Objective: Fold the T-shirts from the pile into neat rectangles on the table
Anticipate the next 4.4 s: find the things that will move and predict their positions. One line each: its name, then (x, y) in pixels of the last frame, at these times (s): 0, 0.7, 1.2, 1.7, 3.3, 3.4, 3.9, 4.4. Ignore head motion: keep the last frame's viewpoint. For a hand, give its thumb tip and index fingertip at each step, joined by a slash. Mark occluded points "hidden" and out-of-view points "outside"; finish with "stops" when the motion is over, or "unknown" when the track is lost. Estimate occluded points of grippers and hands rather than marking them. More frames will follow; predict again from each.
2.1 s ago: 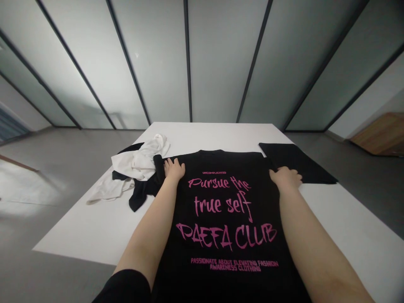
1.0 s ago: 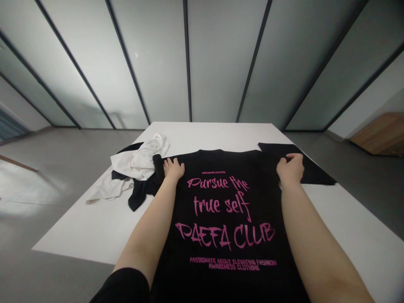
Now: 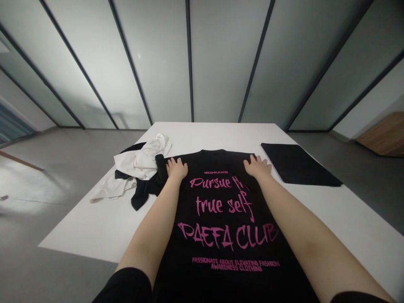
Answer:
black T-shirt with pink lettering: (226, 230) (226, 229) (226, 229) (226, 229) (226, 229) (226, 229) (228, 231) (221, 211)
left hand: (185, 164)/(179, 160) (186, 164)/(181, 159) (161, 158)/(156, 157) (175, 156)/(175, 159) (187, 164)/(185, 157) (184, 158)/(183, 153) (177, 157)/(177, 160) (177, 144)/(174, 145)
right hand: (245, 160)/(251, 156) (236, 159)/(243, 155) (234, 160)/(244, 156) (235, 161)/(243, 156) (235, 161)/(242, 156) (234, 161)/(242, 156) (253, 159)/(257, 160) (251, 152)/(255, 145)

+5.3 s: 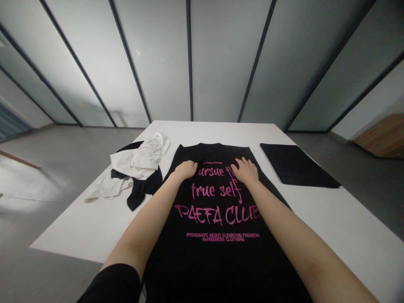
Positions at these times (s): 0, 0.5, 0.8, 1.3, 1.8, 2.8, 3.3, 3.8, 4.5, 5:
black T-shirt with pink lettering: (218, 210) (218, 211) (218, 211) (218, 211) (212, 194) (211, 197) stops
left hand: (197, 162)/(194, 168) (186, 159)/(182, 152) (187, 163)/(183, 157) (174, 166)/(172, 169) (171, 154)/(168, 152) (181, 173)/(177, 163) (196, 200)/(199, 179) (212, 163)/(208, 163) (220, 180)/(216, 170) (223, 193)/(215, 178)
right hand: (232, 164)/(237, 159) (230, 163)/(236, 158) (241, 163)/(242, 159) (252, 168)/(258, 167) (252, 158)/(255, 154) (245, 182)/(249, 173) (226, 205)/(220, 188) (219, 175)/(216, 171) (222, 171)/(220, 166) (223, 183)/(219, 177)

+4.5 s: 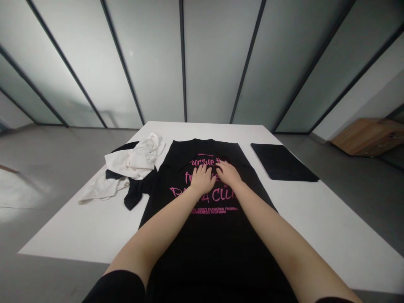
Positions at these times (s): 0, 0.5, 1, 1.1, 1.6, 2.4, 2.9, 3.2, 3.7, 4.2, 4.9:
left hand: (215, 176)/(212, 168) (218, 189)/(211, 175) (203, 168)/(201, 164) (181, 157)/(175, 153) (166, 158)/(166, 156) (202, 182)/(201, 173) (220, 210)/(221, 191) (227, 173)/(222, 171) (237, 193)/(233, 181) (247, 190)/(238, 184) (233, 167)/(232, 164)
right hand: (217, 169)/(215, 165) (218, 180)/(215, 174) (249, 170)/(257, 170) (250, 168)/(255, 172) (253, 163)/(256, 165) (236, 180)/(238, 172) (230, 201)/(225, 191) (240, 171)/(244, 166) (254, 180)/(261, 176) (255, 180)/(255, 178) (228, 188)/(225, 185)

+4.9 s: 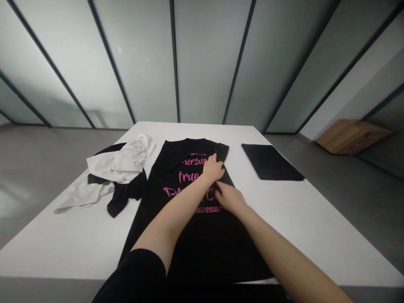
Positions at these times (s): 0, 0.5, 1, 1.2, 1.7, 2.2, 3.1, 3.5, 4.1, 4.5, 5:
black T-shirt with pink lettering: (197, 194) (196, 193) (194, 194) (193, 194) (193, 194) (191, 194) stops
left hand: (223, 168)/(222, 165) (223, 159)/(223, 160) (204, 153)/(200, 149) (207, 154)/(202, 148) (204, 156)/(201, 150) (205, 160)/(207, 156) (218, 169)/(218, 163) (220, 171)/(217, 161) (212, 164)/(214, 162) (212, 166)/(212, 162) (210, 165)/(210, 159)
right hand: (217, 191)/(214, 187) (216, 189)/(216, 187) (221, 199)/(216, 184) (216, 210)/(212, 191) (224, 231)/(218, 214) (213, 227)/(206, 224) (211, 198)/(210, 184) (207, 222)/(206, 197) (214, 222)/(201, 219) (215, 231)/(212, 240) (207, 237)/(199, 206)

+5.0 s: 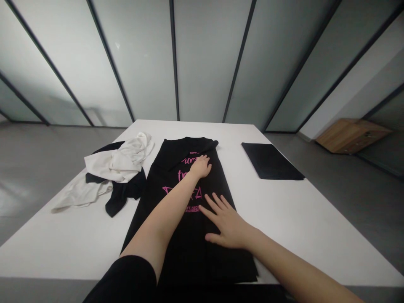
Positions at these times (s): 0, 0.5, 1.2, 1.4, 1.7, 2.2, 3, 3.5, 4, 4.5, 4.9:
black T-shirt with pink lettering: (187, 193) (188, 193) (187, 193) (188, 192) (189, 193) (191, 207) stops
left hand: (210, 164)/(210, 158) (209, 162)/(207, 156) (215, 168)/(213, 162) (218, 174)/(215, 165) (218, 181)/(216, 169) (223, 205)/(222, 189) stops
right hand: (206, 238)/(199, 206) (204, 217)/(203, 196) (221, 201)/(218, 187) (227, 201)/(222, 188) (229, 212)/(223, 200) (229, 247)/(220, 241) (212, 158)/(213, 152) (212, 157)/(214, 155) (214, 154)/(214, 150) (218, 157)/(218, 152) unknown

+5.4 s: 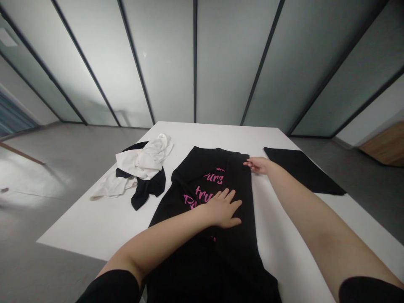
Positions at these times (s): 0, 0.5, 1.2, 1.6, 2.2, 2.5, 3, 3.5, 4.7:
black T-shirt with pink lettering: (208, 209) (212, 198) (214, 201) (213, 200) (214, 188) (213, 188) (214, 188) (213, 188) (239, 196)
left hand: (243, 222)/(242, 201) (245, 224)/(241, 205) (221, 188)/(223, 184) (188, 160)/(185, 162) (185, 155)/(182, 155) (188, 155)/(185, 153) (201, 171)/(198, 160) (188, 165)/(179, 157) (194, 168)/(190, 166)
right hand: (246, 159)/(246, 160) (239, 147)/(244, 138) (242, 162)/(249, 159) (245, 168)/(252, 174) (242, 160)/(245, 156) (234, 157)/(235, 151) (220, 186)/(220, 173) (250, 192)/(250, 181) (271, 199)/(268, 189)

